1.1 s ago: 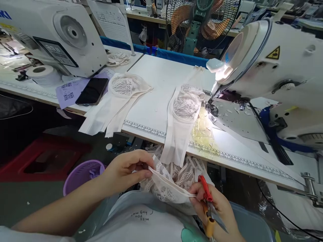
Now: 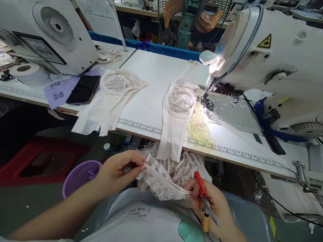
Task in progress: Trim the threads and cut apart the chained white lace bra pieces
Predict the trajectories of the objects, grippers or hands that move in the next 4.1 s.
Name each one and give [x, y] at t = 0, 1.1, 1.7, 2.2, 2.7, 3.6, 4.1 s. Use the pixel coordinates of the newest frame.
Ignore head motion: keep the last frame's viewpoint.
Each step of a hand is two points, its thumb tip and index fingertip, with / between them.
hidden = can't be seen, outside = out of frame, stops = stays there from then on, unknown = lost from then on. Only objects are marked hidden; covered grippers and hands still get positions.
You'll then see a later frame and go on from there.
red and yellow handled scissors: [205, 203] [203, 192] [203, 194] [179, 194] [172, 203] [180, 207] [175, 207]
white lace bra: [163, 183] [166, 180] [165, 186] [156, 187] [151, 186] [158, 180] [157, 183]
left hand: [141, 166]/[143, 168] [144, 163]/[148, 165] [147, 172]/[145, 174] [148, 170]/[144, 174] [142, 168]/[139, 175] [143, 167]/[144, 175] [147, 173]/[149, 179]
right hand: [189, 195]/[189, 195] [190, 191]/[195, 191] [187, 188]/[192, 192] [174, 193]/[173, 189] [169, 191]/[168, 189] [178, 192]/[174, 187] [178, 194]/[171, 190]

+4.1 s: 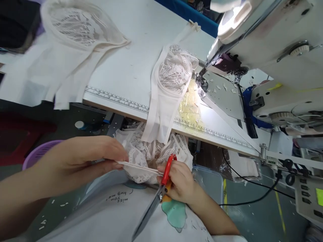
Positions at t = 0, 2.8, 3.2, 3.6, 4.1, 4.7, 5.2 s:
red and yellow handled scissors: [159, 193] [173, 175] [176, 176] [177, 186] [186, 187] [183, 191] [188, 190]
white lace bra: [140, 171] [141, 178] [149, 164] [150, 165] [150, 173] [148, 171] [149, 179]
right hand: [163, 179]/[156, 176] [163, 180]/[170, 177] [170, 175]/[170, 166] [170, 178]/[171, 179] [172, 178]/[175, 180] [174, 177]/[173, 177] [173, 182]/[173, 182]

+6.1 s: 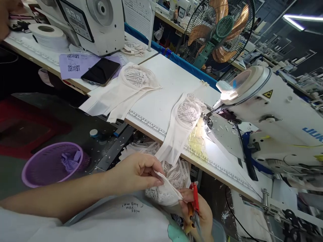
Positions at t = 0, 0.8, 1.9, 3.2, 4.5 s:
red and yellow handled scissors: [195, 214] [196, 222] [200, 216] [189, 198] [178, 193]
white lace bra: [165, 192] [164, 196] [162, 197] [168, 180] [158, 168]
left hand: [163, 185]/[163, 181] [144, 175]/[147, 186] [156, 179]/[146, 179] [170, 161]/[174, 151] [167, 182]/[167, 186]
right hand: [182, 200]/[183, 201] [190, 206]/[187, 200] [183, 207]/[184, 207] [178, 193]/[177, 194] [178, 194]/[182, 198]

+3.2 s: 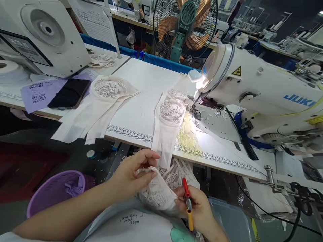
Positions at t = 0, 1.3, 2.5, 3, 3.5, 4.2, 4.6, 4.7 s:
red and yellow handled scissors: [188, 203] [175, 201] [215, 190] [237, 228] [243, 241] [182, 205] [182, 203] [182, 205]
white lace bra: [159, 192] [150, 180] [178, 189] [182, 210] [183, 229] [157, 202] [151, 192] [150, 193]
left hand: [154, 172]/[158, 160] [161, 192]/[164, 196] unknown
right hand: [176, 200]/[175, 202] [176, 202]/[180, 205] [204, 188]/[205, 186] [216, 220]/[221, 223] [221, 230]/[226, 233] [170, 207]/[178, 208] [170, 203]/[178, 205] [169, 204]/[177, 206]

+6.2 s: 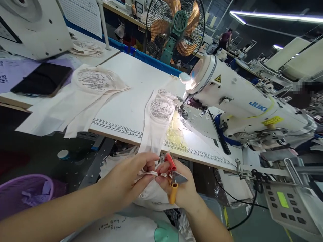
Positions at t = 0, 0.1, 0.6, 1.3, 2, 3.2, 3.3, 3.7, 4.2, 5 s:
red and yellow handled scissors: [173, 177] [176, 177] [176, 175] [186, 172] [184, 174] [185, 178] [185, 178] [185, 178] [184, 178] [187, 174]
white lace bra: [153, 193] [152, 190] [151, 183] [162, 181] [165, 181] [169, 181] [169, 181] [170, 181] [168, 182] [172, 181]
left hand: [148, 172]/[158, 161] [151, 171]/[157, 163] [153, 165]/[154, 171] [157, 164]/[160, 164] [157, 167]/[164, 157] [162, 169]/[168, 160] [162, 169]/[169, 160] [163, 169]/[169, 160] [164, 168]/[167, 158] [167, 166]/[168, 157]
right hand: [157, 179]/[161, 177] [156, 178]/[162, 176] [157, 172]/[163, 173] [178, 183]/[195, 177] [176, 185]/[194, 179] [178, 192]/[197, 186] [178, 192]/[197, 185] [178, 191]/[197, 187] [177, 192]/[194, 188] [179, 186]/[194, 183]

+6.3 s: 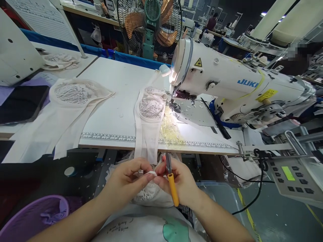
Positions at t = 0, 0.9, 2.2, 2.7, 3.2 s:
red and yellow handled scissors: [171, 176] [184, 170] [161, 228] outside [210, 186]
white lace bra: [151, 192] [159, 185] [135, 207] outside [153, 203]
left hand: [153, 174]/[151, 179] [153, 169]/[154, 173] unknown
right hand: [154, 181]/[162, 175] [179, 180]/[198, 175] [163, 212]/[157, 218] outside [203, 189]/[211, 194]

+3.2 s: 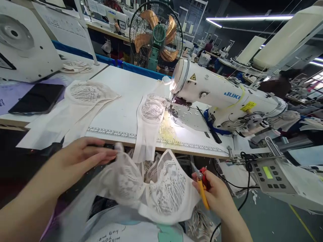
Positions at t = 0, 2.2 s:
red and yellow handled scissors: [200, 179] [171, 162]
white lace bra: [149, 188] [131, 168]
right hand: [193, 182]/[201, 187] [156, 169]/[164, 167]

